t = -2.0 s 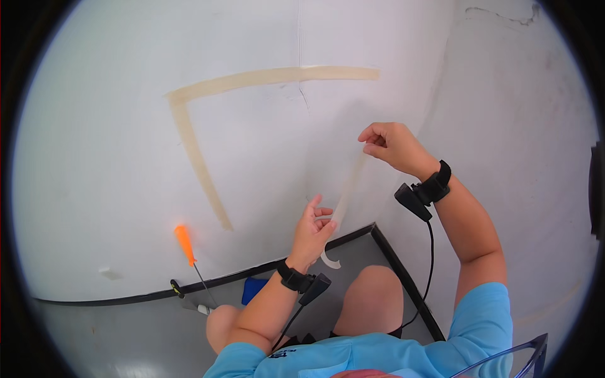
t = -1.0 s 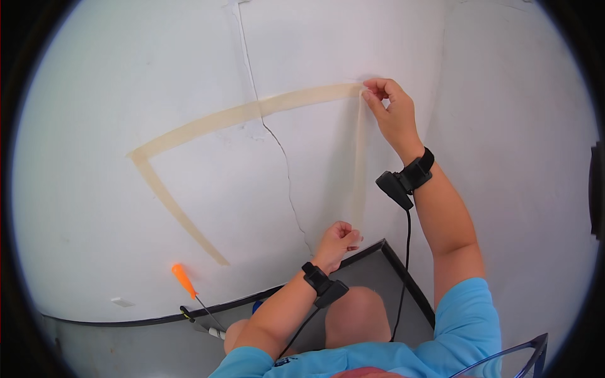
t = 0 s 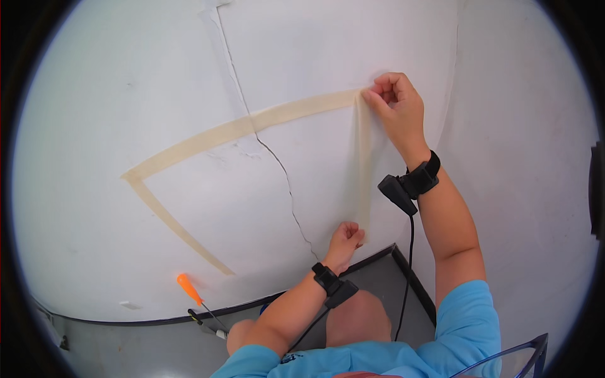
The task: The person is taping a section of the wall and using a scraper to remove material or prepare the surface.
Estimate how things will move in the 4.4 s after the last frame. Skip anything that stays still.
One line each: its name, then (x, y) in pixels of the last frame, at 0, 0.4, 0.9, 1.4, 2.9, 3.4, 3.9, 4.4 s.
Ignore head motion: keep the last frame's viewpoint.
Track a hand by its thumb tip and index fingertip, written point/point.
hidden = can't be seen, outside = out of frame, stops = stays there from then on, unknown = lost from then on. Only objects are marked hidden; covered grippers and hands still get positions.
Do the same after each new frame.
beige masking tape strip: (364, 165) (366, 164) (359, 155) (357, 151) (362, 139) stops
left hand: (362, 231)/(359, 229) (365, 229)/(361, 228) (364, 222)/(360, 220) (347, 255)/(345, 252) (318, 285)/(319, 284) stops
right hand: (369, 92)/(376, 84) (378, 83)/(386, 80) (368, 197)/(364, 196) (366, 208)/(362, 208) (363, 203)/(364, 204) stops

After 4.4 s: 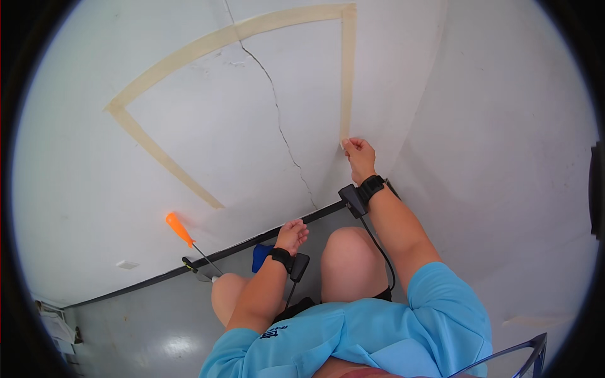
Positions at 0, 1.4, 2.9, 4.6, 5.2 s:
beige masking tape strip: (347, 77) (355, 68) stops
beige masking tape strip: hidden hidden (556, 315) (259, 172) (273, 175)
left hand: (301, 222)/(302, 221) (295, 217)/(297, 217) (328, 197)/(330, 198) (266, 175)/(261, 164) (229, 178)/(231, 172)
right hand: (344, 140)/(347, 142) (398, 22)/(375, 16) (467, 351)/(466, 347) (273, 174)/(274, 172) (318, 178)/(320, 179)

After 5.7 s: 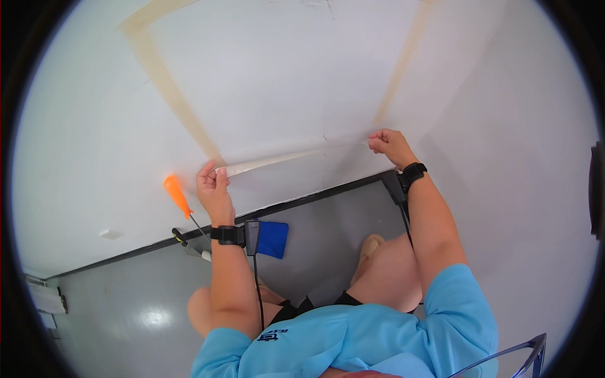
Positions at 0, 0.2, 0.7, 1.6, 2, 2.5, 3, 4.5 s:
right hand: (372, 143)/(372, 145) (374, 136)/(373, 137) (382, 131)/(382, 130) (381, 127)/(382, 129) (382, 127)/(383, 128) (383, 124)/(383, 126) (386, 125)/(387, 126) (395, 124)/(397, 127)

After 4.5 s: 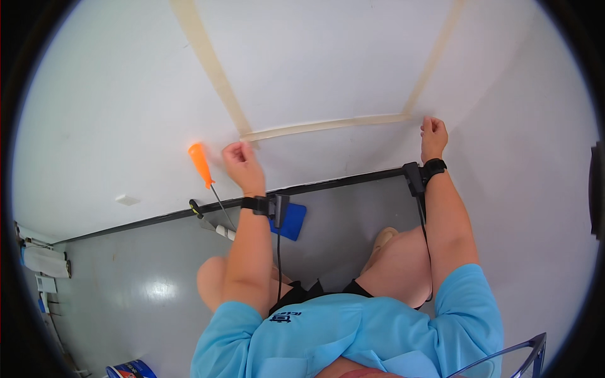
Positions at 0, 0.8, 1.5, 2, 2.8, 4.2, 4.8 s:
left hand: (247, 143)/(242, 144) (348, 135)/(348, 124) (264, 137)/(263, 138) (276, 141)/(273, 142) (273, 130)/(272, 121) (39, 209)/(44, 218) (186, 211)/(188, 215)
right hand: (424, 117)/(424, 120) (366, 131)/(360, 124) (396, 126)/(390, 123) (386, 132)/(380, 130) (340, 145)/(338, 142) (403, 143)/(401, 142) (341, 262)/(339, 261)

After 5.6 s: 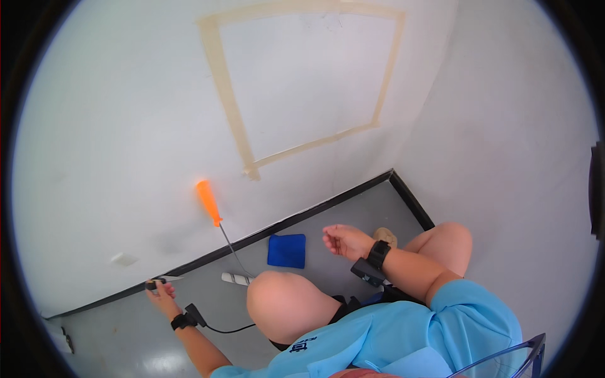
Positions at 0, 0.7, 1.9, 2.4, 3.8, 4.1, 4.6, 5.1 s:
scraper with black and yellow handle: (164, 281) (276, 137) (308, 119) (293, 103) (302, 120) (296, 118) (306, 123) (301, 148)
paint roller with orange handle: (226, 236) (226, 236) (226, 236) (226, 236) (226, 236) (219, 254) (100, 254) (99, 128)
left hand: (157, 280)/(152, 277) (307, 211)/(328, 188) unknown
right hand: (330, 230)/(326, 231) (352, 205)/(311, 176) (300, 155)/(290, 140) (320, 127)/(291, 126) (338, 132)/(307, 133) (325, 130)/(300, 126) (327, 136)/(305, 130) (289, 183)/(288, 168)

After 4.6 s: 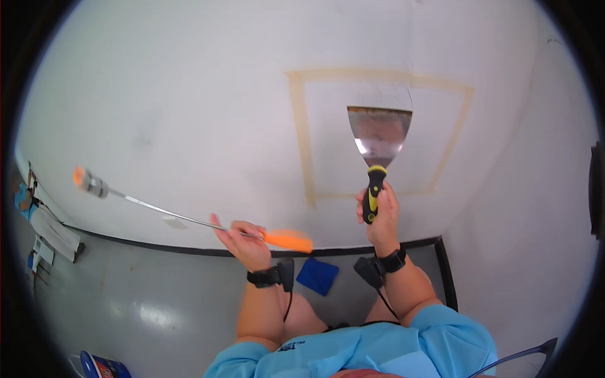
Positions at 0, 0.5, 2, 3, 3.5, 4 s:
scraper with black and yellow handle: (377, 168) (359, 191) (350, 144) (338, 135) stops
paint roller with orange handle: (180, 216) (176, 124) (134, 156) (125, 134) (126, 132) (128, 123)
left hand: (229, 227)/(218, 213) (270, 218)/(267, 199) (257, 229)/(272, 235) (253, 229)/(270, 234) stops
right hand: (384, 192)/(370, 178) (338, 217)/(342, 205) (350, 168)/(345, 153) (339, 159)/(335, 144) stops

